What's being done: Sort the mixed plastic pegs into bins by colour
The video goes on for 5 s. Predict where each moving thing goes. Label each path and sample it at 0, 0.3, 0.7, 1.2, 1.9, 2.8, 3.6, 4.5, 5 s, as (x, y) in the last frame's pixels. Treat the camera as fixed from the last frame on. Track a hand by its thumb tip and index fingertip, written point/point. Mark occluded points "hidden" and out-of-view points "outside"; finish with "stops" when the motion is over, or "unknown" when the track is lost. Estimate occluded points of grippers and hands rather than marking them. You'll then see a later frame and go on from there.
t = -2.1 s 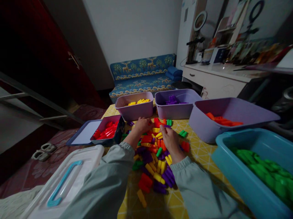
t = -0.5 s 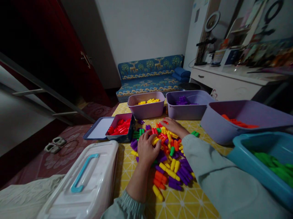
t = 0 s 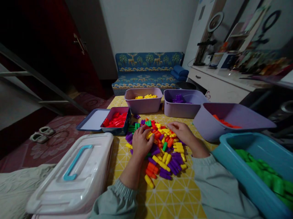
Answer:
red plastic peg block: (154, 125) (154, 125) (154, 125) (154, 126) (159, 125) (205, 106) (149, 128) hidden hidden
left hand: (153, 134)/(153, 131) (152, 134)/(152, 130) (152, 134)/(152, 130) (152, 135)/(151, 128) (152, 135)/(153, 130) (152, 135)/(153, 130) (147, 132)/(149, 131) (117, 119)/(121, 115) (137, 131)/(142, 125)
right hand: (168, 125)/(166, 127) (170, 133)/(169, 131) (160, 128)/(154, 119) (157, 129)/(152, 124) (160, 129)/(158, 121) (207, 106)/(209, 105) (150, 129)/(155, 136) (157, 123)/(156, 131) (157, 124)/(157, 131)

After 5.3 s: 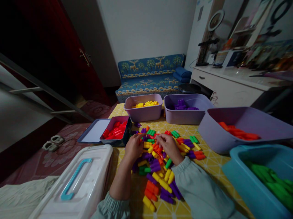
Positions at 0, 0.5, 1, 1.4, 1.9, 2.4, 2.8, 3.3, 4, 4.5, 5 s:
green plastic peg block: (139, 136) (142, 139) (154, 137) (167, 125) hidden hidden hidden hidden hidden hidden hidden
green plastic peg block: hidden hidden hidden hidden hidden hidden hidden (140, 141) (153, 136) (153, 135) (154, 133)
left hand: (141, 143)/(146, 134) (141, 140)/(143, 136) (152, 140)/(154, 135) (152, 140)/(153, 136) (152, 140)/(153, 138) (140, 136)/(143, 134) (141, 141)/(139, 136) (141, 144)/(141, 137) (155, 141)/(154, 132) (153, 140)/(151, 138) (153, 139)/(154, 140)
right hand: (156, 135)/(157, 143) (156, 136)/(156, 142) (152, 139)/(152, 135) (166, 126)/(168, 125) outside (159, 137)/(159, 132) (158, 139)/(157, 135) (157, 139)/(156, 137) (154, 139)/(152, 136) (153, 139)/(154, 137) (156, 136)/(155, 134)

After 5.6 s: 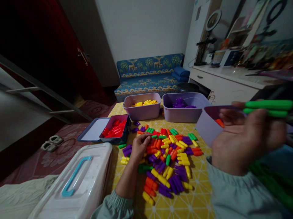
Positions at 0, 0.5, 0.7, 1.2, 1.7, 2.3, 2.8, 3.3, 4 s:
purple plastic peg blocks: hidden hidden hidden hidden hidden hidden (133, 138) (143, 136) (150, 134)
left hand: (152, 138)/(152, 136) (151, 138)/(152, 136) (152, 137)/(152, 136) (150, 137)/(151, 136) (150, 137)/(152, 136) (129, 143)/(134, 138) (134, 140)/(137, 135) (146, 139)/(147, 131) (147, 134)/(143, 127)
right hand: (261, 110)/(256, 105) outside/(260, 104) (219, 110)/(206, 111) (151, 139)/(149, 135) (151, 139)/(149, 135) (150, 139)/(148, 136) (149, 144)/(147, 141) (152, 140)/(150, 141) (155, 134)/(155, 132)

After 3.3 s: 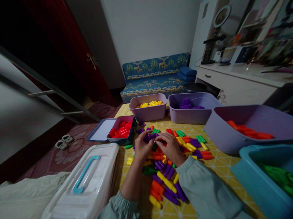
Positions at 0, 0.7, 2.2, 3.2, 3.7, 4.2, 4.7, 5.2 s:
purple plastic peg blocks: (149, 137) (156, 136) (155, 138) (155, 139) (153, 137) (155, 138) (156, 138) (158, 136)
left hand: (152, 140)/(153, 132) (153, 136)/(149, 128) (158, 140)/(152, 135) (152, 135)/(152, 136) (153, 138)/(149, 129) (154, 137)/(153, 128) (158, 139)/(155, 133) (158, 139)/(155, 134)
right hand: (158, 141)/(156, 142) (162, 136)/(161, 133) (161, 136)/(161, 135) (159, 137)/(159, 135) (158, 140)/(158, 138) (157, 140)/(156, 138) (159, 138)/(158, 135) (161, 136)/(161, 135)

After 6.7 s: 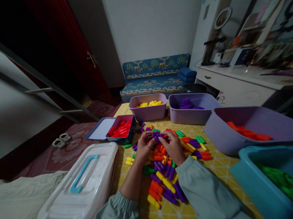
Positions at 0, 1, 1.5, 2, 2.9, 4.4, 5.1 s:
right hand: (160, 137)/(160, 135) (160, 137)/(160, 136) (160, 137)/(160, 136) (160, 137)/(160, 136) (161, 136)/(161, 134) (158, 139)/(159, 140) (155, 142)/(160, 145)

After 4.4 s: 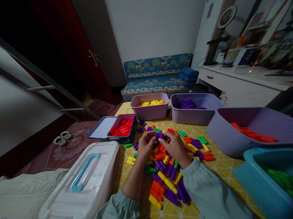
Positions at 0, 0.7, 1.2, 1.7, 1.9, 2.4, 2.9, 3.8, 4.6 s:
left hand: (157, 136)/(155, 133) (158, 137)/(154, 134) (156, 135)/(154, 135) (156, 136)/(155, 137) (156, 136)/(156, 138) (159, 137)/(156, 132) (161, 139)/(158, 134) (160, 140)/(160, 137) (160, 140)/(160, 137)
right hand: (159, 139)/(160, 139) (157, 141)/(162, 145) (157, 141)/(164, 146) (157, 144)/(162, 148) (157, 144)/(163, 148) (160, 138)/(166, 143) (166, 139)/(172, 143) (169, 131)/(168, 134) (167, 136)/(165, 138)

